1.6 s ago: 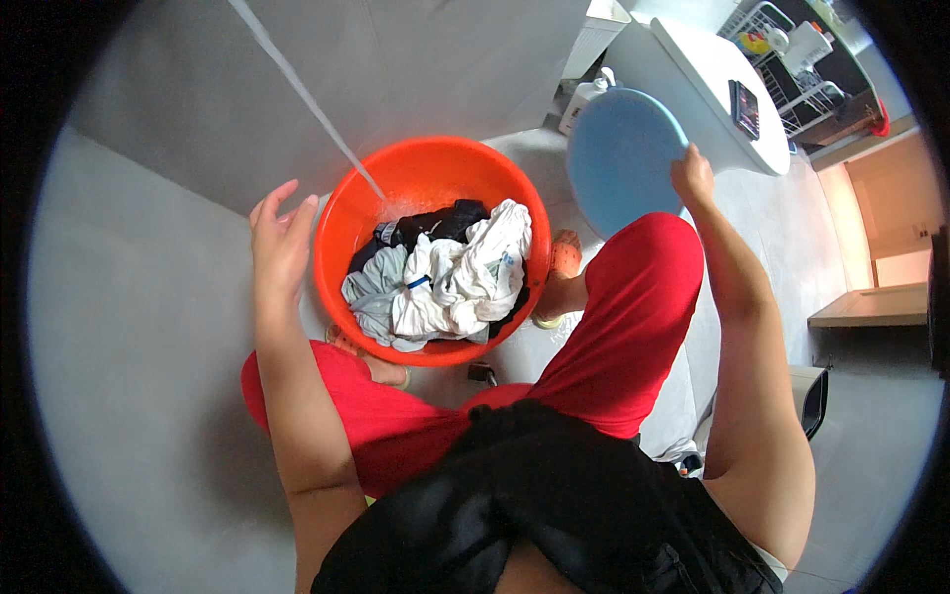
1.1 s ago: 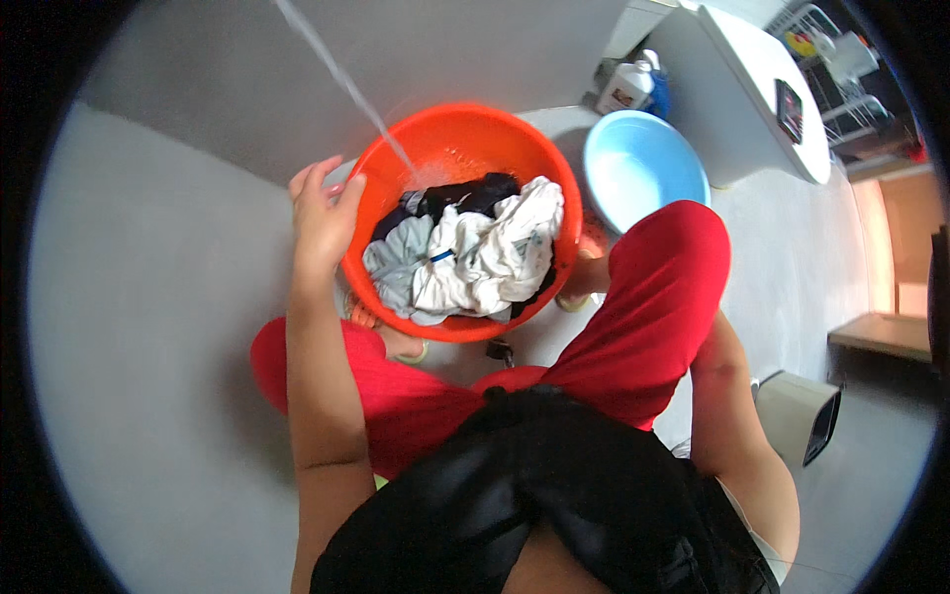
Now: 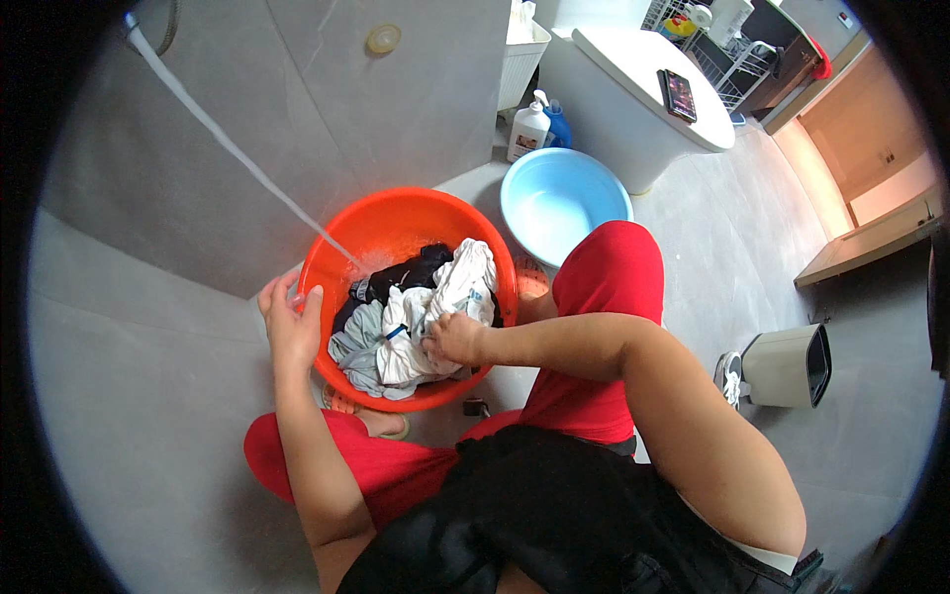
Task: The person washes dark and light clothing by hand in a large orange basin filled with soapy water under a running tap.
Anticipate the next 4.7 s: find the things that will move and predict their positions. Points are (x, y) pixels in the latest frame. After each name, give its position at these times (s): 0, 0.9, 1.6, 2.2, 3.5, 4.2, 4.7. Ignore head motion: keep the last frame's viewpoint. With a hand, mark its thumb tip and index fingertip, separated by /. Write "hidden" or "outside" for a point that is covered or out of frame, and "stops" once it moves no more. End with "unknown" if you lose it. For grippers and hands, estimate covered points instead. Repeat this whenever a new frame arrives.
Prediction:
white garment with blue trim: (438, 312) (435, 311) (436, 316) (437, 315) (435, 315) (426, 227) (391, 289)
left hand: (312, 288)/(295, 270) (338, 288)/(317, 271) (336, 287)/(316, 270) (338, 288)/(318, 269) (342, 288)/(320, 268) (414, 317)/(384, 273) (343, 285)/(337, 283)
right hand: (446, 354)/(431, 341) (454, 347)/(440, 331) (451, 352)/(436, 332) (451, 352)/(436, 331) (456, 351)/(438, 332) (462, 183)/(439, 174) (472, 255)/(472, 231)

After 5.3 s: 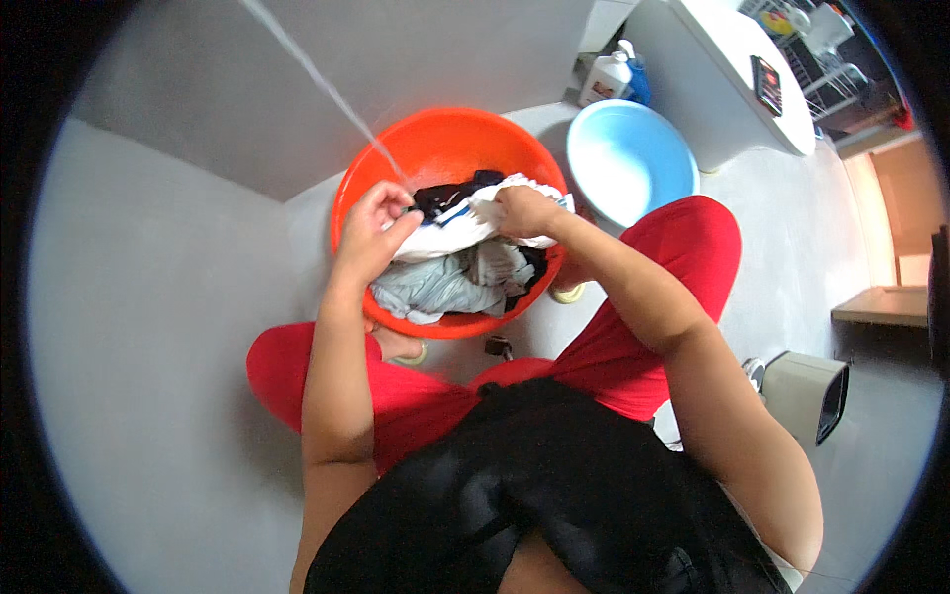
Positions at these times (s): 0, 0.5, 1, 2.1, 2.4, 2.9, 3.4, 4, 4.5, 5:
white garment with blue trim: (468, 220) (463, 201) (464, 174) (464, 171) (443, 183) (479, 58) (466, 143) (446, 184) (503, 217) (472, 185)
bunch of dark clothes: (453, 195) (453, 195) (453, 195) (453, 195) (453, 195) (453, 195) (453, 195) (462, 197) (476, 237) (474, 235)
left hand: (421, 216)/(410, 204) (384, 248)/(366, 215) (361, 208)/(362, 180) (401, 173)/(391, 158) (427, 156)/(421, 136) (234, 47)/(225, 12) (413, 140)/(408, 133) (468, 219)/(450, 216) (485, 260)/(472, 264) (480, 251)/(467, 257)
right hand: (497, 228)/(504, 213) (511, 158)/(519, 133) (545, 101)/(533, 94) (522, 129)/(534, 127) (476, 222)/(476, 141) (518, 80)/(506, 44) (498, 140)/(502, 104) (486, 202)/(467, 195) (501, 257)/(490, 249) (496, 210)/(484, 191)

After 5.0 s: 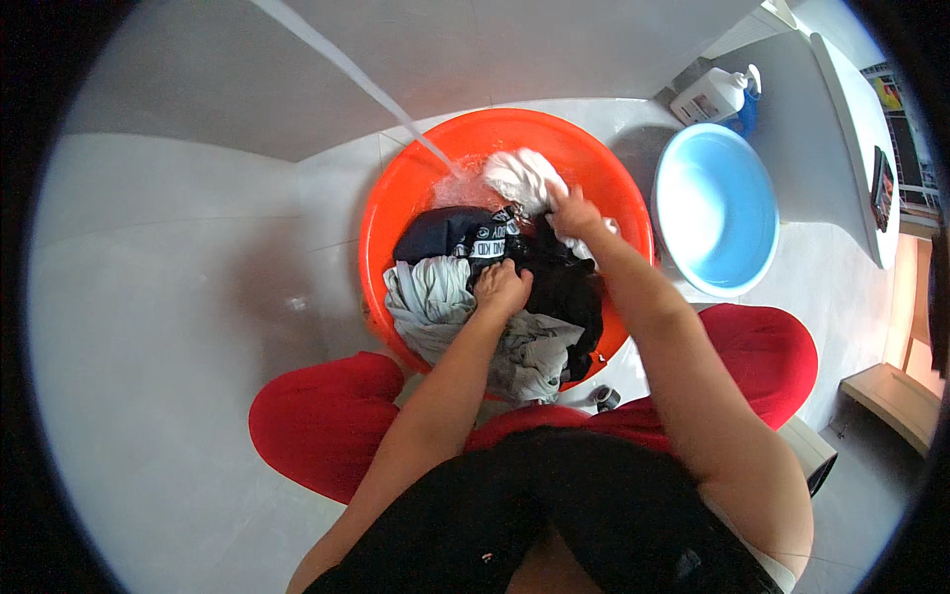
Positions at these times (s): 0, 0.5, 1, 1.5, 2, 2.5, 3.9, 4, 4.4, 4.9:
white garment with blue trim: (527, 181) (515, 205) (530, 220) (506, 199) (477, 228) (514, 188) (520, 202) (514, 201) (526, 169) (536, 185)
bunch of dark clothes: (527, 267) (525, 282) (525, 282) (525, 282) (525, 282) (525, 282) (528, 270) (527, 268) (530, 262) (546, 259)
left hand: (526, 271)/(509, 269) (474, 160)/(509, 168) (508, 191)/(525, 191) (479, 202)/(464, 200) (450, 187)/(480, 181) (453, 200)/(465, 198) (483, 227)/(462, 233) (486, 228)/(461, 234) (491, 223)/(466, 225) (502, 225)/(474, 220)
right hand: (551, 218)/(540, 191) (512, 241)/(502, 234) (520, 197)/(530, 186) (543, 216)/(525, 195) (447, 283)/(463, 238) (538, 213)/(546, 179) (542, 232)/(528, 197) (538, 224)/(528, 187) (536, 150)/(512, 117) (545, 201)/(534, 161)

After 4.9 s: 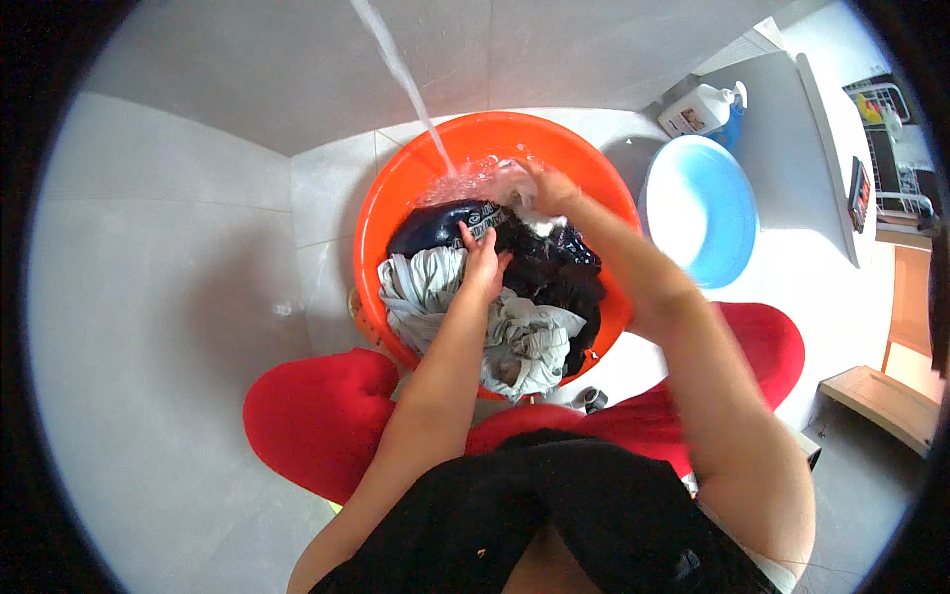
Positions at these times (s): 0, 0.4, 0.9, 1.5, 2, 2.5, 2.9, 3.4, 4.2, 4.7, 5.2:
white garment with blue trim: (520, 190) (502, 200) (533, 155) (502, 197) (523, 201) (540, 216) (531, 185) (542, 211) (528, 224) (679, 225) (679, 225)
light gray garment: (497, 327) (497, 327) (497, 327) (497, 327) (497, 327) (497, 327) (497, 327) (497, 327) (497, 327) (487, 325) (465, 301)
bunch of dark clothes: (534, 258) (525, 285) (528, 261) (523, 279) (527, 269) (501, 327) stops
left hand: (487, 230)/(457, 227) (487, 239)/(452, 238) (484, 234)/(450, 231) (490, 240)/(454, 234) (488, 237)/(457, 233) (460, 189)/(515, 177) (495, 232)/(526, 214) (478, 302)/(538, 260) (574, 293)/(539, 244) (447, 289)/(383, 276) (419, 275)/(407, 249)
right hand: (528, 206)/(517, 168) (517, 222)/(499, 205) (570, 154)/(512, 121) (524, 230)/(498, 204) (540, 209)/(526, 193) (586, 347)/(545, 286) (577, 148)/(549, 161) (538, 180)/(507, 180) (501, 253)/(497, 222) (608, 238)/(614, 186) (520, 336)/(502, 285)

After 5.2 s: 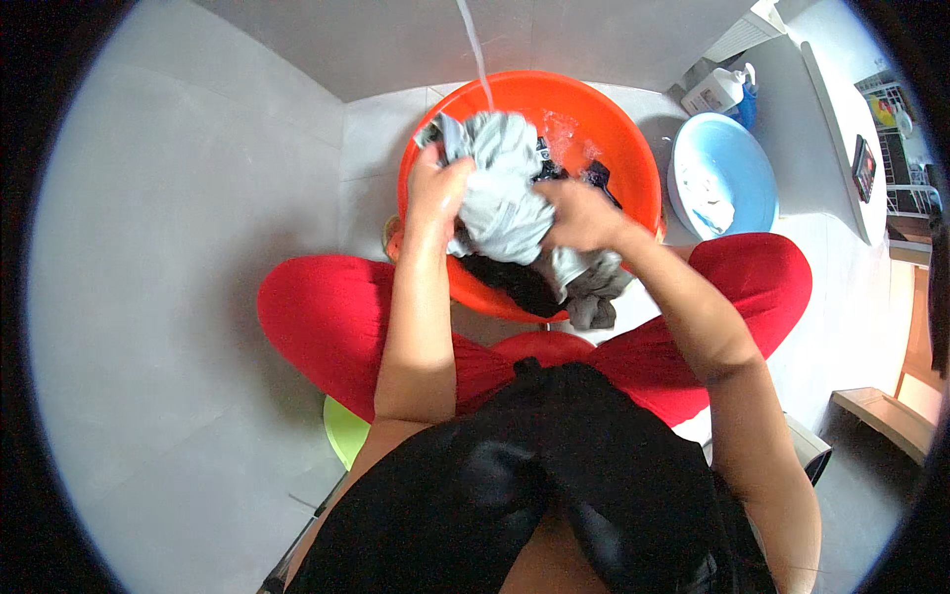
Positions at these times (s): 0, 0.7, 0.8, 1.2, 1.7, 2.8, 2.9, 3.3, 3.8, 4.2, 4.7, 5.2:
light gray garment: (505, 193) (554, 161) (551, 165) (535, 158) (553, 178) (548, 168) (545, 165) (555, 161) outside (542, 49) (551, 147) (537, 159)
left hand: (469, 161)/(461, 144) (549, 166)/(542, 143) (544, 164)/(536, 144) (508, 118)/(515, 122) (543, 189)/(541, 177) (546, 177)/(527, 165) (545, 162)/(523, 145) (543, 147)/(545, 140) outside outside (535, 163)/(518, 134) (533, 161)/(509, 147)
right hand: (550, 240)/(539, 194) (553, 195)/(556, 177) (550, 193)/(553, 176) (552, 138)/(557, 148) (541, 185)/(546, 167) (542, 170)/(556, 155) (537, 163)/(552, 148) (552, 142)/(561, 115) (567, 145)/(581, 66) (626, 79)/(564, 60) (561, 177)/(569, 134) (543, 163)/(543, 143)

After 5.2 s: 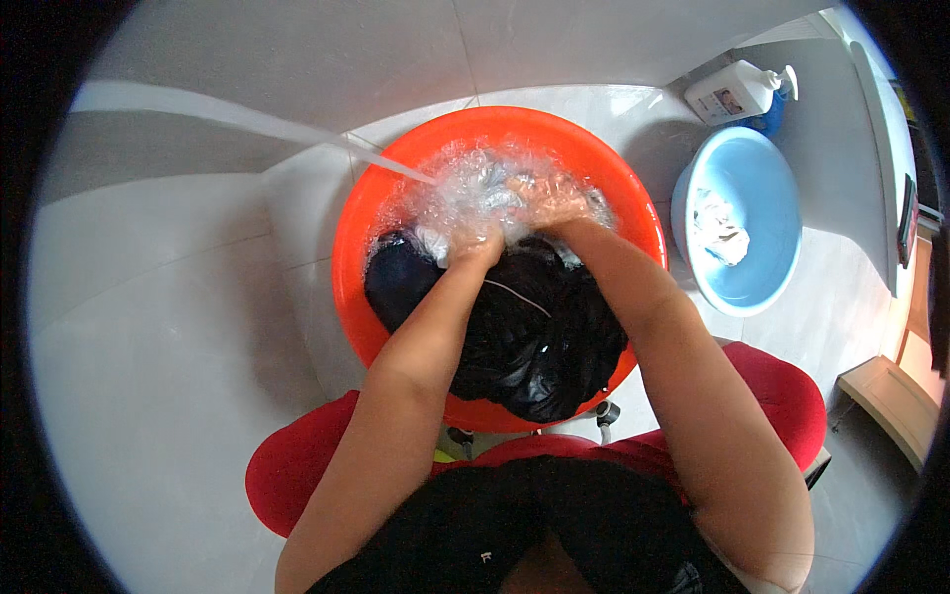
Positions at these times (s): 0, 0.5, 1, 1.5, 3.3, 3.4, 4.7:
light gray garment: (505, 200) (507, 225) (497, 245) (514, 200) (504, 193) (505, 195) (509, 351)
left hand: (500, 210)/(467, 191) (439, 211)/(487, 193) (475, 235)/(482, 218) (508, 236)/(489, 202) (506, 236)/(484, 204) (506, 235)/(483, 203) (469, 306)/(520, 290)
right hand: (512, 212)/(509, 179) (479, 263)/(473, 225) (500, 200)/(530, 188) (511, 242)/(510, 199) (515, 237)/(516, 196) (514, 236)/(518, 198) (498, 354)/(462, 300)

